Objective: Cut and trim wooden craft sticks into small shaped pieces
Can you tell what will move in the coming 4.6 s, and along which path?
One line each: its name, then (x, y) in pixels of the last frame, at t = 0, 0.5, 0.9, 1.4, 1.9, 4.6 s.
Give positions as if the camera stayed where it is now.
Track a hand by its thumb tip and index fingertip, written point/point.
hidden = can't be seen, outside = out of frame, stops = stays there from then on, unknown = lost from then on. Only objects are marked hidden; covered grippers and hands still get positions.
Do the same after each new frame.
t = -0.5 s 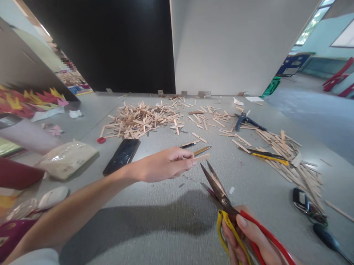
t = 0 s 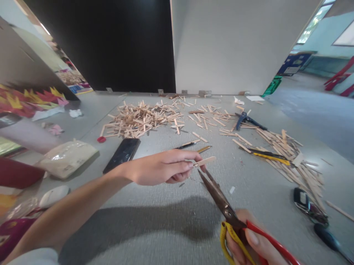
scissors with red and yellow handles: (235, 225) (235, 223) (233, 219) (233, 218) hidden (242, 215)
left hand: (197, 164)/(204, 174) (196, 167)/(201, 174) (199, 169)/(207, 173) (201, 168)/(208, 175) (194, 166)/(202, 175) (196, 165)/(198, 168)
right hand: (241, 230)/(234, 254) (243, 222)/(234, 249) (237, 214)/(236, 244) (235, 207)/(241, 252) unknown

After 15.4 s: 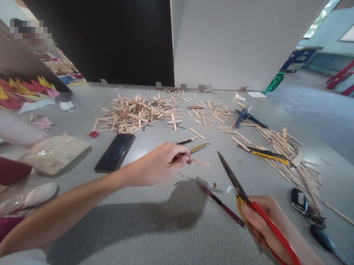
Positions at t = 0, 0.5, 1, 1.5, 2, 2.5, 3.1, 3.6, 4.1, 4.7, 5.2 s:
scissors with red and yellow handles: (247, 201) (234, 214) (243, 199) (247, 181) stops
wooden craft stick: (196, 162) (196, 168) (197, 164) (183, 159) (186, 165) (191, 177) (190, 165) (191, 165) (190, 166) (190, 164) (191, 163)
slim dark red craft knife: (220, 202) (220, 202) (220, 202) (220, 202) (211, 180) (209, 177) (206, 180) (202, 179) (205, 182) stops
left hand: (190, 159)/(187, 168) (196, 165)/(188, 175) (192, 159)/(189, 172) (193, 158)/(177, 166) (191, 169)/(185, 164) (188, 176)/(184, 182) (187, 169)/(180, 184) (189, 167)/(182, 179) (189, 167)/(182, 181) (190, 167)/(183, 180) (188, 169)/(186, 179)
right hand: (234, 205)/(250, 232) (230, 224)/(231, 230) (226, 198)/(244, 217) (230, 192)/(227, 195) (212, 182)/(207, 178) (209, 181)/(202, 172) (207, 185)/(199, 173) (209, 186)/(197, 172) (202, 182)/(192, 174) (198, 180)/(191, 172) (203, 182)/(194, 171)

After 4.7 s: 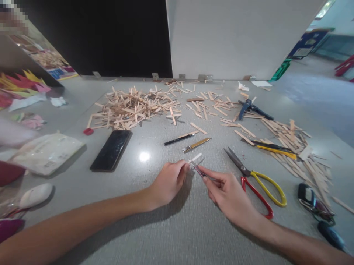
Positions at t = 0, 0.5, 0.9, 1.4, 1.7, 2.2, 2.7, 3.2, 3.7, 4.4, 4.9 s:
slim dark red craft knife: (206, 177) (207, 179) (207, 178) (207, 180) (203, 181) (203, 180) (210, 179) (211, 179) (214, 179) (205, 177) (207, 183)
left hand: (190, 164)/(184, 178) (189, 166)/(187, 177) (189, 167)/(185, 178) (189, 166)/(185, 178) (197, 163)/(194, 180) (200, 163)/(198, 182) (195, 164)/(195, 175) (191, 164)/(193, 173) (191, 162)/(191, 173) (182, 169)/(185, 175) (183, 168)/(186, 174)
right hand: (199, 178)/(192, 169) (204, 180)/(194, 167) (206, 180)/(196, 166) (202, 181)/(192, 169) (200, 186)/(192, 166) (200, 185)/(192, 166) (208, 182)/(197, 165) (208, 182)/(196, 167) (213, 180)/(200, 164) (212, 187)/(200, 172) (204, 184)/(194, 168)

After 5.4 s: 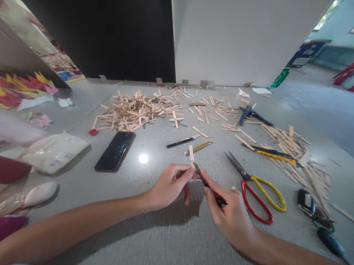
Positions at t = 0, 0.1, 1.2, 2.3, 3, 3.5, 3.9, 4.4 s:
slim dark red craft knife: (209, 187) (210, 187) (210, 187) (213, 187) (212, 186) (211, 183) (211, 185) (220, 186)
left hand: (201, 168)/(199, 186) (201, 167)/(199, 186) (201, 169)/(198, 188) (199, 173)/(198, 187) (202, 172)/(199, 187) (201, 166)/(198, 178) (201, 165)/(196, 183) (194, 164)/(193, 174)
right hand: (205, 189)/(195, 171) (205, 189)/(195, 172) (208, 190)/(196, 172) (210, 187)/(197, 171) (210, 187)/(198, 170) (211, 186)/(199, 169) (208, 186)/(196, 171) (220, 187)/(206, 169)

